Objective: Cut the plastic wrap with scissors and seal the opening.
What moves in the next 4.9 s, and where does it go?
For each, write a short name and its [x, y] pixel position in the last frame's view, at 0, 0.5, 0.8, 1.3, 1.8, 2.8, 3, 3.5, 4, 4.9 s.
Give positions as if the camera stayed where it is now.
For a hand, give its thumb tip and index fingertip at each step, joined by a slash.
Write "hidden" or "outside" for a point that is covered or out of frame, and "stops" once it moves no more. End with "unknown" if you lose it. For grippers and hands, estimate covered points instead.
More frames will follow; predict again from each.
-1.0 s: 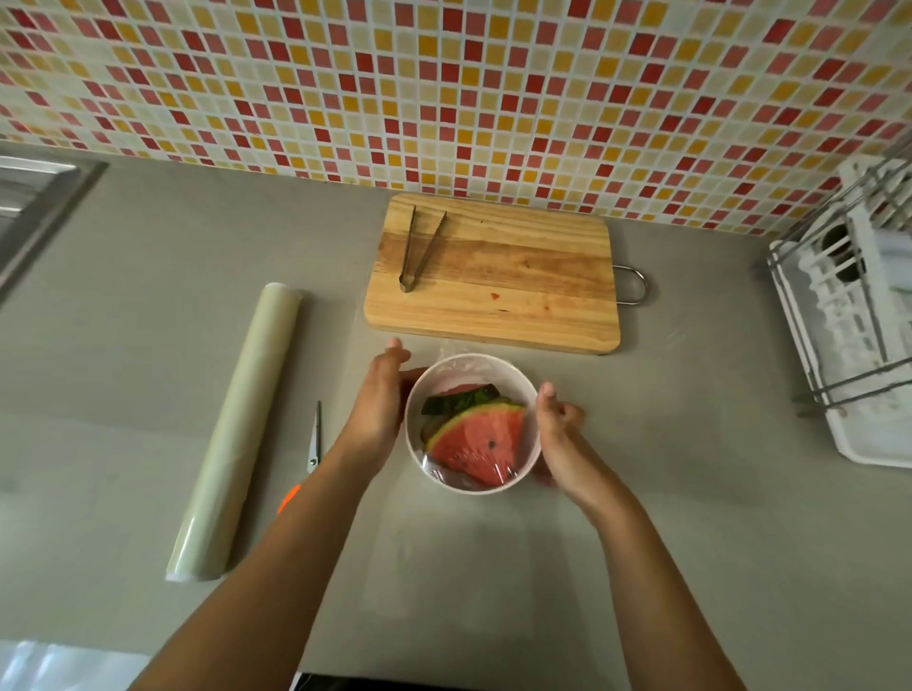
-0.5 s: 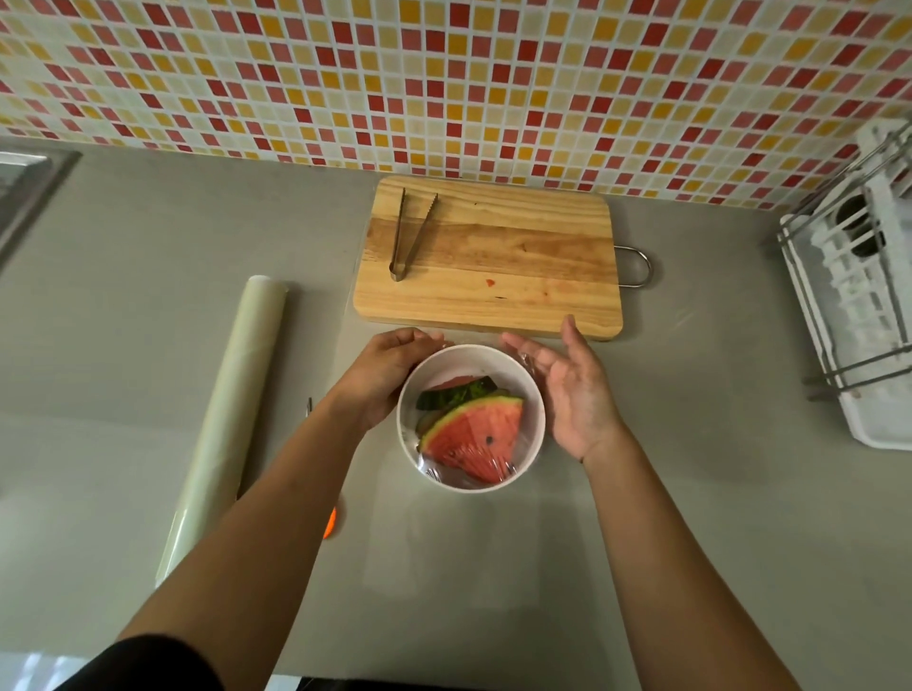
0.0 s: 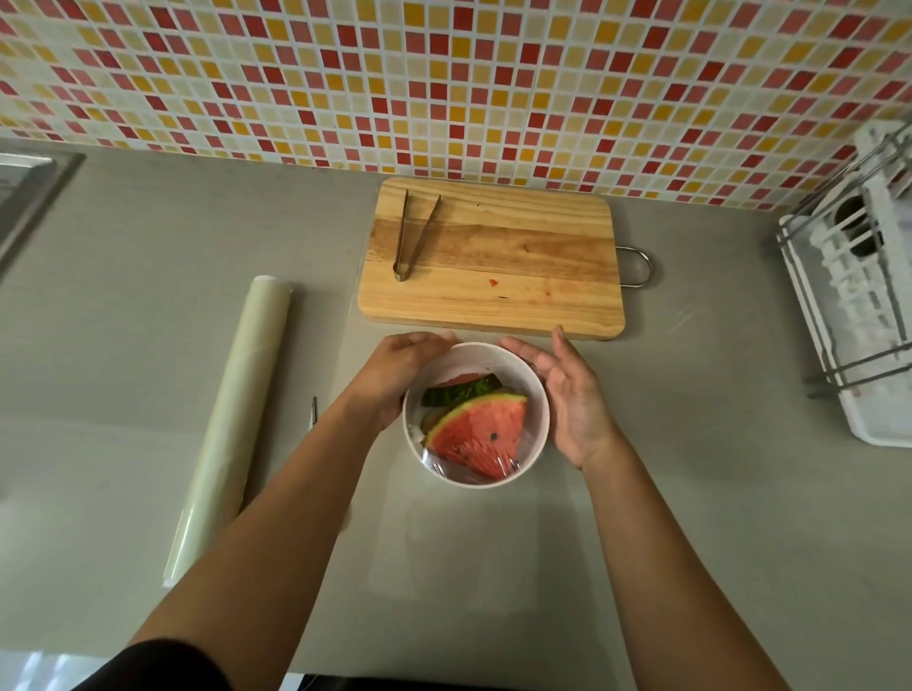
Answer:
white bowl of watermelon covered in plastic wrap: [476, 415] [475, 413] [475, 414] [477, 414] [476, 414] [471, 401] stops
left hand: [452, 332]/[463, 350] [447, 335]/[442, 313] [429, 361]/[431, 313] [426, 318]/[475, 338] [440, 311]/[465, 356] [383, 367]/[425, 348] [381, 359]/[433, 349] [355, 363]/[406, 388] [354, 348]/[394, 383] [352, 358]/[414, 393]
right hand: [548, 331]/[498, 344] [559, 322]/[492, 350] [569, 320]/[512, 362] [559, 340]/[491, 334] [543, 328]/[487, 376] [550, 331]/[493, 331] [553, 330]/[491, 345] [556, 328]/[499, 383] [530, 324]/[500, 397] [578, 370]/[510, 397]

